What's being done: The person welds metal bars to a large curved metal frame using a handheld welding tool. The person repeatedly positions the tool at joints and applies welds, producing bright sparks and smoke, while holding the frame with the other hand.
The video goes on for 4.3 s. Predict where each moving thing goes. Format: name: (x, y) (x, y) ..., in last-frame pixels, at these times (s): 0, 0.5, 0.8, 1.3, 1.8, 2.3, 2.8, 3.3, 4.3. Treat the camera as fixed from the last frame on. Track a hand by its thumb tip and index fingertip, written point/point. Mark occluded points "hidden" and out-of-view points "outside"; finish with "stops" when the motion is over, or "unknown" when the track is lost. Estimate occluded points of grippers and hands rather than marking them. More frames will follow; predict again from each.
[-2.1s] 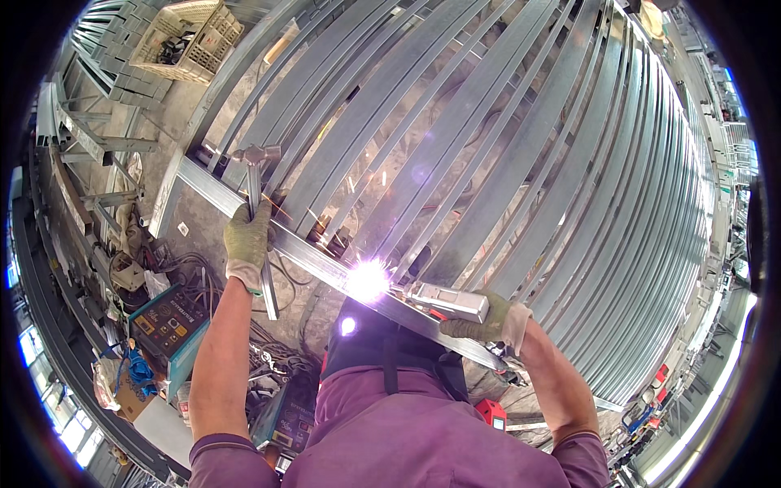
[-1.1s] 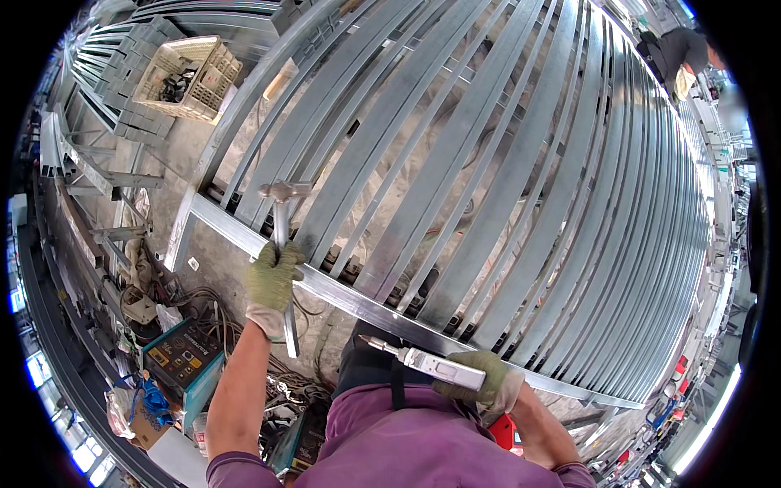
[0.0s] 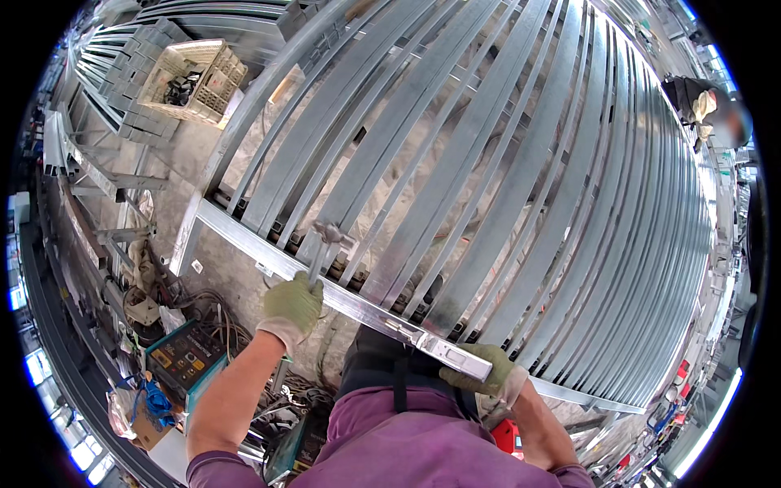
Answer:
metal-handled hammer: (316, 268) (239, 226) (235, 223) (233, 224) (233, 224) (233, 223) (233, 223) (237, 223) (305, 169)
silver handheld welding gun: (449, 354) (440, 310) (419, 295) (415, 299) (414, 301) (418, 304) (420, 306) (430, 313) (368, 251)
left hand: (321, 283)/(303, 287) (251, 230)/(253, 244) (246, 222)/(250, 237) (244, 222)/(250, 239) (244, 222)/(250, 239) (244, 221)/(250, 238) (244, 222)/(250, 239) (250, 225)/(254, 239) (314, 189)/(291, 189)
right hand: (454, 362)/(442, 355) (434, 343)/(437, 317) (415, 325)/(416, 307) (412, 330)/(416, 311) (412, 331)/(417, 314) (417, 334)/(424, 312) (417, 335)/(423, 316) (430, 332)/(422, 316) (362, 282)/(363, 254)

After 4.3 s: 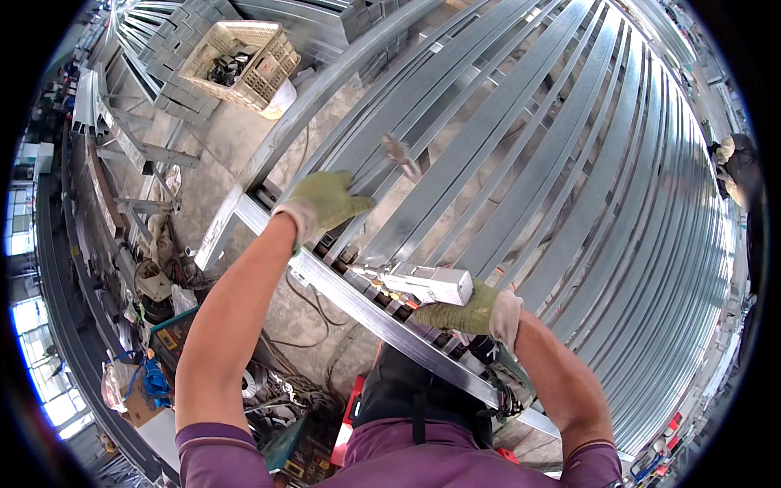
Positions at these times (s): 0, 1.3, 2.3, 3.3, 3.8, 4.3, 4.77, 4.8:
metal-handled hammer: (364, 183) (381, 178) (316, 188) (264, 215) stops
silver handheld welding gun: (425, 284) (414, 302) (423, 305) (429, 310) (434, 314) stops
left hand: (372, 206)/(344, 201) (387, 217)/(361, 192) (331, 201)/(315, 212) (278, 221)/(277, 235) stops
right hand: (418, 318)/(416, 285) (411, 338)/(410, 314) (417, 342)/(425, 320) (423, 345)/(433, 319) (428, 349)/(428, 322) (432, 352)/(431, 326) stops

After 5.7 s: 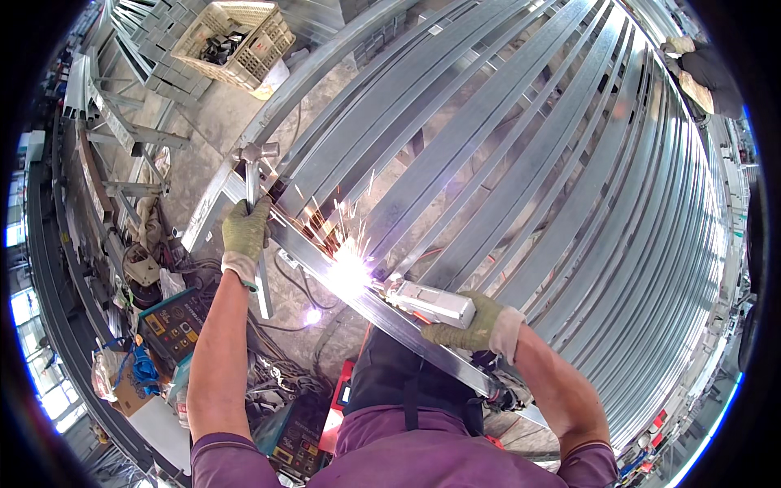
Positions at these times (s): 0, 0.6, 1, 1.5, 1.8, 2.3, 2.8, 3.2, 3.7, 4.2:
metal-handled hammer: (253, 193) (252, 193) (252, 193) (264, 186) (330, 168) (362, 171) (372, 170) stops
silver handheld welding gun: (431, 304) (437, 307) (439, 309) (439, 317) (444, 318) (459, 289) (401, 259) (392, 259) (389, 264) (392, 267)
left hand: (267, 198)/(265, 211) (267, 197)/(265, 211) (267, 197)/(265, 211) (278, 195)/(275, 207) (339, 182)/(325, 185) (366, 188)/(347, 187) (373, 185)/(355, 182) stops
right hand: (426, 337)/(436, 314) (431, 341)/(434, 319) (434, 342)/(438, 322) (438, 345)/(435, 327) (439, 354)/(442, 331) (450, 326)/(448, 302) (390, 296)/(388, 266) (382, 296)/(383, 267) (381, 303)/(383, 272) (385, 306)/(387, 272)

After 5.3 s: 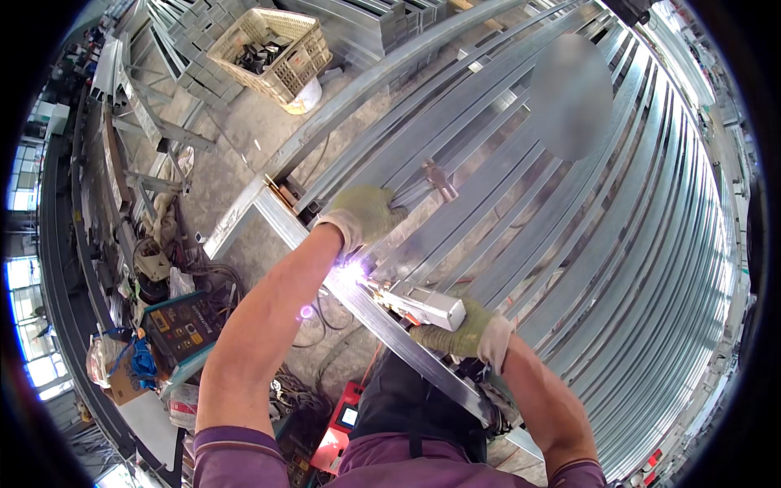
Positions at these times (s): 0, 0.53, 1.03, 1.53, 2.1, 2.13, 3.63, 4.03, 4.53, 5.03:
metal-handled hammer: (404, 199) (282, 302) (482, 437) (454, 412) (348, 159) (358, 154) (269, 237) (296, 231) (381, 170) (393, 177)
silver handheld welding gun: (423, 306) (511, 331) (542, 380) (545, 409) (443, 355) (439, 352) (358, 376) (385, 354) (389, 263) (378, 271)
left hand: (406, 213)/(385, 208) (311, 296)/(319, 302) (481, 458)/(501, 432) (452, 428)/(459, 404) (353, 178)/(340, 181) (356, 177)/(343, 180) (266, 245)/(253, 243) (292, 239)/(275, 238) (374, 185)/(359, 185) (385, 189)/(369, 186)
right hand: (413, 341)/(420, 315) (486, 362)/(489, 352) (510, 401)/(515, 391) (519, 420)/(517, 420) (419, 378)/(428, 363) (416, 374)/(425, 360) (367, 393)/(360, 365) (370, 368)/(379, 349) (363, 287)/(377, 271) (362, 295)/(368, 279)

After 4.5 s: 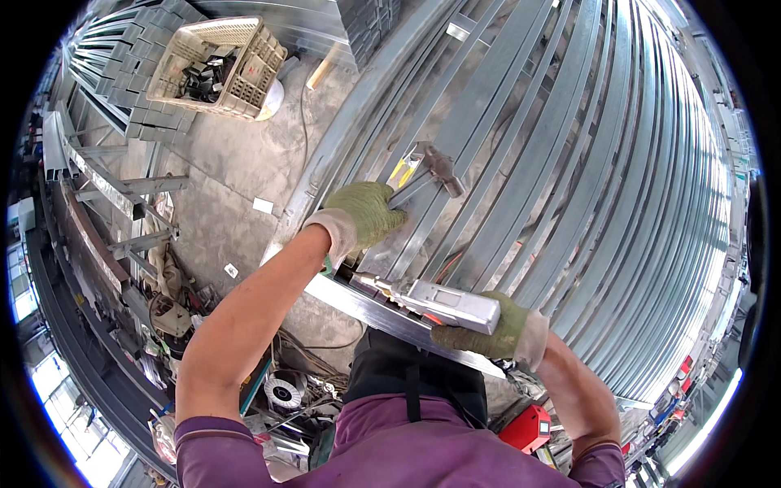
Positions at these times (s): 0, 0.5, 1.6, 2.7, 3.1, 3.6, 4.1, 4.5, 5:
right hand: (437, 343)/(435, 310) (431, 341)/(425, 314) (434, 345)/(435, 320) (442, 350)/(442, 320) (443, 351)/(445, 320) (446, 352)/(447, 321) (449, 350)/(450, 320) (452, 351)/(450, 324) (455, 353)/(456, 327)

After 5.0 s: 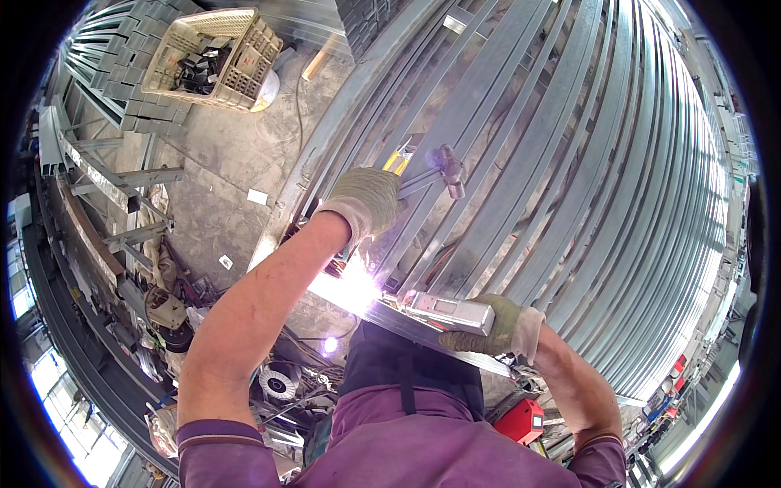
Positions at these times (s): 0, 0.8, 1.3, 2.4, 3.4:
silver handheld welding gun: (448, 312) (453, 315) (455, 315) (456, 319) (468, 339)
right hand: (446, 347)/(448, 321) (452, 346)/(453, 322) (454, 350)/(457, 324) (454, 351)/(457, 324) (462, 369)/(467, 343)

